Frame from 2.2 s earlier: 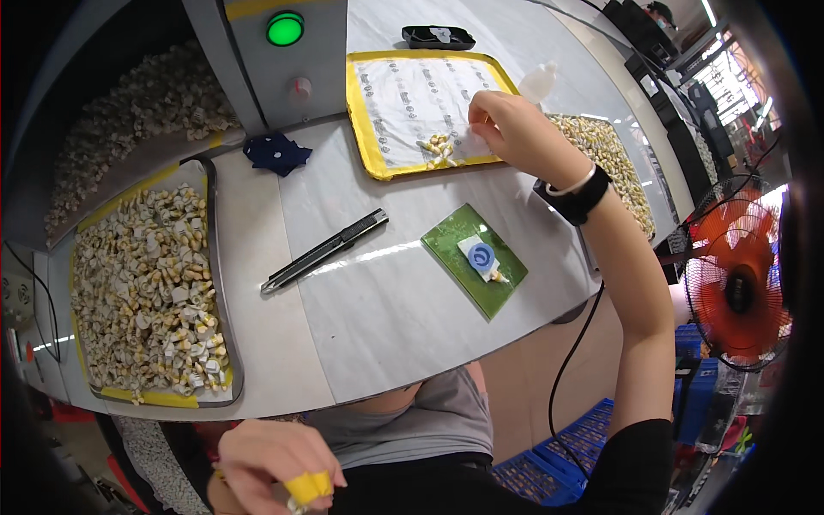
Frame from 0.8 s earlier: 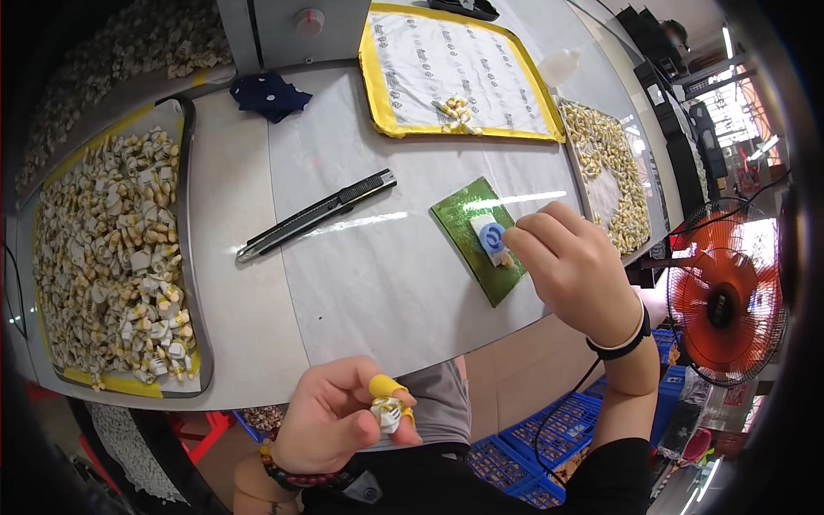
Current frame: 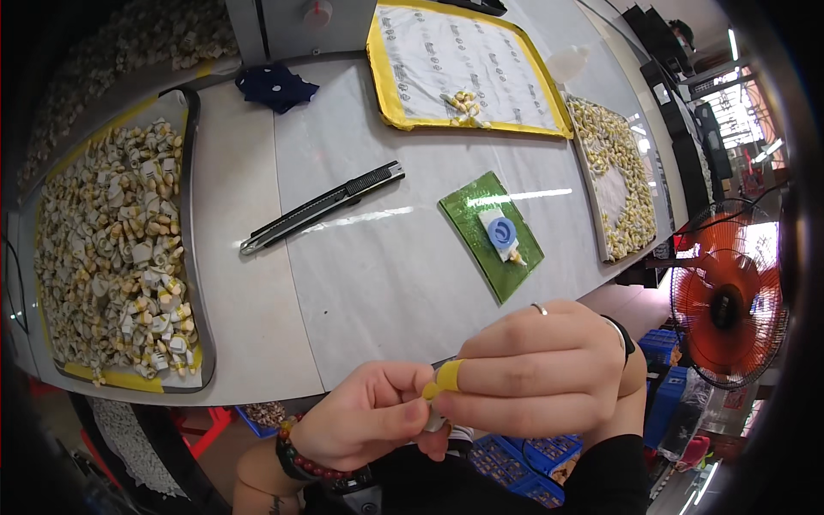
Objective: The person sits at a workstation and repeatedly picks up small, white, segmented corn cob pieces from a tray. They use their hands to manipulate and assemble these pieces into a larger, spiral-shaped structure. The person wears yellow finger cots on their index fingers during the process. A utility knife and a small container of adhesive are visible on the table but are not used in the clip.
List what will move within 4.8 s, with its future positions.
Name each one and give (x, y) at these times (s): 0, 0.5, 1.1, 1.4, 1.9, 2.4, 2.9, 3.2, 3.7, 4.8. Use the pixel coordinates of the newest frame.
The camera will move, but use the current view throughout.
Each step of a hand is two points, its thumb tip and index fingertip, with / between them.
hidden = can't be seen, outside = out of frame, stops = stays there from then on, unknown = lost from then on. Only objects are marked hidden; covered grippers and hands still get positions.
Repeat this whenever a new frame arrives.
white and yellow figurine body: (435, 420) (443, 404) (420, 421) (403, 421) (382, 411) (385, 409) (390, 416) (422, 440) (444, 445) (439, 425)
small white and yellow limb piece: hidden (462, 407) (444, 432) (423, 435) (400, 421) (406, 420) (409, 432) (451, 452) (471, 454) (448, 443)
small white and yellow limb piece: hidden hidden hidden hidden hidden hidden hidden (523, 250) (469, 435) (428, 434)
left hand: (412, 405)/(439, 412) (434, 428)/(440, 394) (433, 449)/(417, 398) (406, 454)/(401, 390) (386, 440)/(381, 388) (384, 440)/(386, 386) (391, 451)/(391, 393) (436, 480)/(425, 418) (455, 462)/(454, 422) (447, 449)/(445, 403)
right hand: (458, 409)/(469, 385) (477, 395)/(470, 380) (594, 349)/(592, 340) (633, 180)/(631, 160) (607, 164)/(613, 163) (530, 241)/(534, 231) (526, 235)/(527, 230) (539, 266)/(543, 259) (477, 426)/(494, 429) (484, 417)/(481, 404)

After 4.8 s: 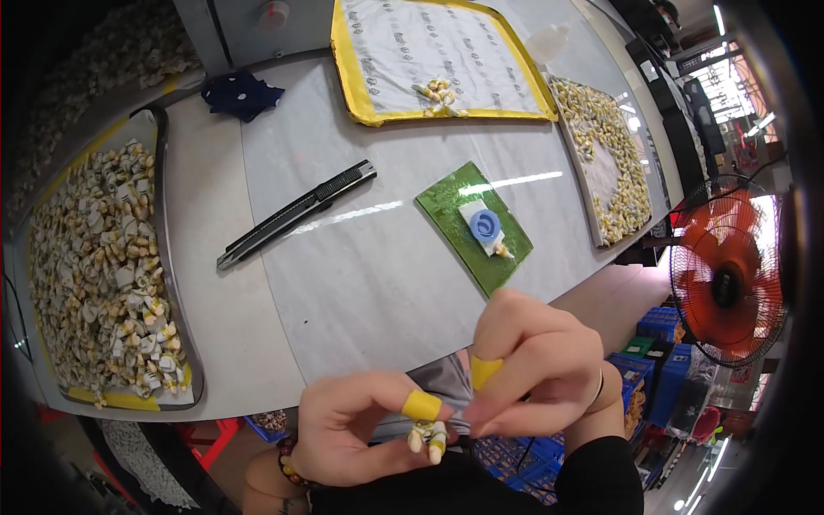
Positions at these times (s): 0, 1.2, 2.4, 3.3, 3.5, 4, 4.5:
white and yellow figurine body: hidden hidden (385, 493) (382, 473) (371, 448) (420, 422) (436, 431)
small white and yellow limb piece: hidden hidden (455, 92) hidden hidden (483, 354) (472, 375)
left hand: (436, 455)/(432, 410) (140, 95)/(139, 63) outside/(409, 490) (414, 511)/(428, 450) (375, 484)/(417, 424) (403, 421)/(450, 430) (423, 420)/(476, 438)
right hand: (471, 424)/(465, 412) (522, 399)/(534, 380) (465, 100)/(462, 87) (520, 230)/(511, 217) (517, 243)/(508, 227) (517, 339)/(503, 320) (465, 428)/(466, 406)

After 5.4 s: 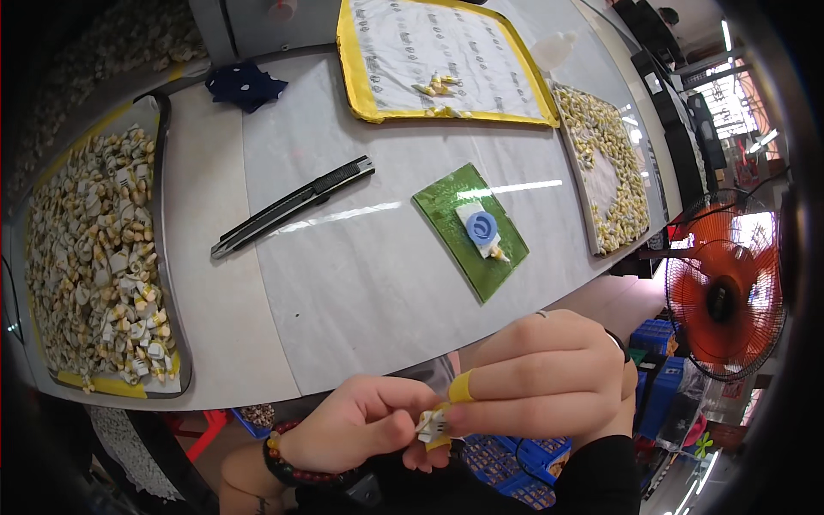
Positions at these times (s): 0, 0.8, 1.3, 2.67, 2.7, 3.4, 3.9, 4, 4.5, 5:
white and yellow figurine body: (431, 427) (433, 442) (429, 439) (436, 441) (437, 442) (402, 443) (376, 480) (373, 484) (356, 490) (401, 467)
small white and yellow limb piece: (442, 415) hidden hidden (451, 426) (452, 427) (413, 460) (385, 499) (381, 500) (360, 505) (429, 477)
small white and yellow limb piece: hidden hidden hidden hidden hidden hidden hidden (605, 197) (573, 250) (491, 350)
left hand: (404, 417)/(455, 420) (413, 430)/(435, 441) (410, 421)/(443, 435) (418, 413)/(459, 438) (421, 414)/(459, 441) (407, 471)/(427, 420) (358, 504)/(393, 460) outside/(401, 473) outside/(373, 472) (419, 477)/(412, 436)
right hand: (473, 419)/(469, 399) (463, 420)/(453, 413) (460, 406)/(457, 404) (455, 399)/(458, 404) (455, 399)/(459, 403) (647, 198)/(650, 189) (609, 194)/(611, 192) (610, 196)/(611, 191) (507, 239)/(512, 230) (507, 339)/(510, 334)

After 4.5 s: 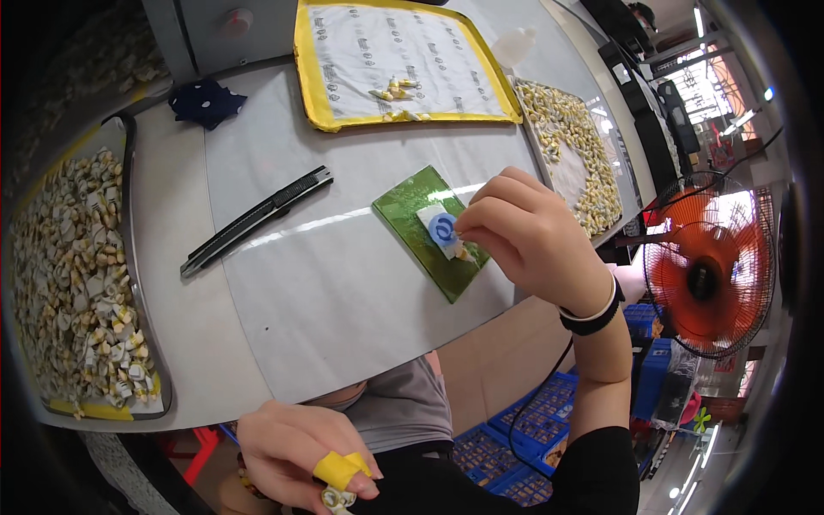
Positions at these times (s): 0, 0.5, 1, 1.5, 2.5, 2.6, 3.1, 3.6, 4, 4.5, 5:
white and yellow figurine body: (337, 497) (381, 472) (399, 466) (396, 472) (389, 453) (391, 452) hidden hidden hidden hidden hidden
small white and yellow limb piece: (342, 511) (410, 480) (426, 473) (425, 478) (411, 473) (412, 474) hidden hidden hidden hidden hidden
small white and yellow limb piece: (538, 245) (457, 351) (413, 453) (406, 458) (394, 464) (396, 464) hidden hidden hidden hidden hidden
white and yellow figurine body: hidden hidden hidden hidden hidden hidden hidden hidden hidden outside (330, 505)
left hand: outside/(352, 478) (401, 481)/(387, 441) (416, 475)/(399, 448) (411, 474)/(391, 454) (396, 471)/(399, 442) (398, 474)/(399, 445) (41, 337)/(23, 284) (100, 97)/(97, 71) (69, 97)/(66, 81) outside outside/(358, 503)
right hand: (470, 239)/(473, 229) (474, 339)/(474, 335) (422, 446)/(434, 440) (419, 448)/(425, 445) (409, 474)/(402, 456) (406, 473)/(400, 457) (490, 404)/(496, 379) (508, 384)/(517, 371) (512, 206)/(519, 194) (418, 85)/(411, 80) (488, 227)/(481, 210)

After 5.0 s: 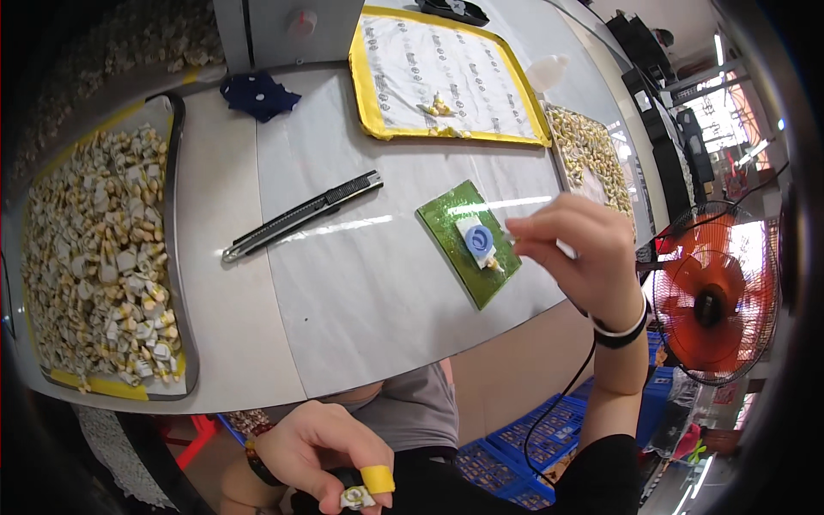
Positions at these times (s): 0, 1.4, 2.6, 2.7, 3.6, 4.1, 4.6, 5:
white and yellow figurine body: (355, 497) (427, 441) (404, 444) (394, 444) (371, 417) (377, 422) (373, 425) (376, 430)
small white and yellow limb piece: (509, 233) hidden (430, 454) (421, 454) (392, 427) (402, 432) (396, 435) (399, 441)
left hand: outside/(382, 495) (404, 422)/(426, 434) (428, 473)/(411, 415) (422, 472)/(402, 413) (393, 441)/(370, 389) (400, 451)/(368, 391) (389, 455)/(365, 398) (394, 458)/(377, 404)
right hand: (523, 240)/(518, 223) (453, 421)/(450, 410) (669, 234)/(673, 225) (655, 181)/(658, 168) (596, 178)/(604, 180) (588, 195)/(590, 185) (515, 263)/(513, 247) (505, 259)/(500, 248)

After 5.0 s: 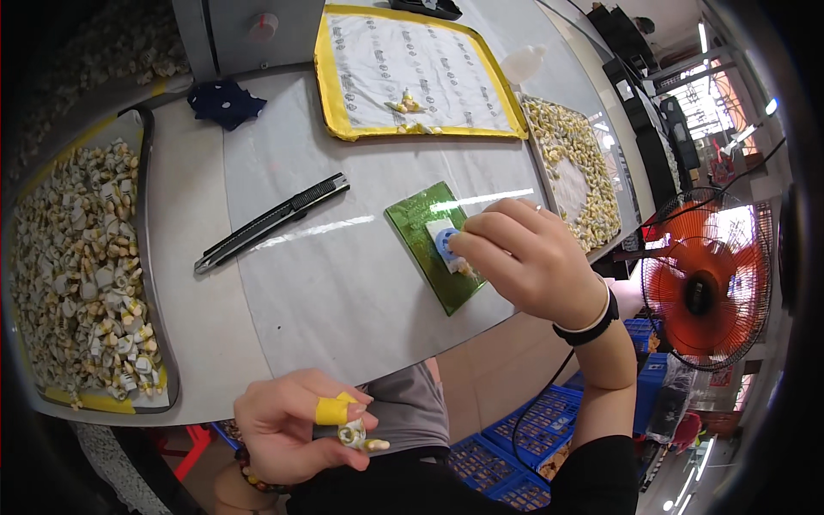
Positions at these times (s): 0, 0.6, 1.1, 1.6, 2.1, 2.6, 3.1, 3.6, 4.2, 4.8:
white and yellow figurine body: (353, 434) (400, 457) (415, 462) (411, 463) (415, 464) (407, 459) (417, 462) (395, 431) (412, 446) (416, 443)
small white and yellow limb piece: (376, 444) (429, 464) (442, 470) (439, 476) (442, 475) (434, 471) (444, 471) (407, 457) (431, 469) (431, 467)
small white and yellow limb piece: hidden (425, 443) (427, 448) (431, 452) (431, 447) (426, 446) (428, 451) (415, 437) (411, 455) (421, 449)
left hand: (372, 462)/(352, 409) (416, 475)/(405, 434) (426, 468)/(408, 440) (424, 463)/(401, 439) (424, 469)/(419, 440) (418, 467)/(410, 438) (415, 462)/(414, 442) (426, 453)/(389, 408) (411, 464)/(406, 436) (413, 472)/(405, 436)
right hand: (478, 258)/(472, 247) (445, 429)/(444, 421) (436, 449)/(442, 442) (438, 444)/(450, 440) (433, 440)/(446, 434) (442, 433)/(446, 435) (435, 441)/(447, 437) (425, 441)/(436, 433) (432, 471)/(423, 451) (452, 469)/(444, 444)

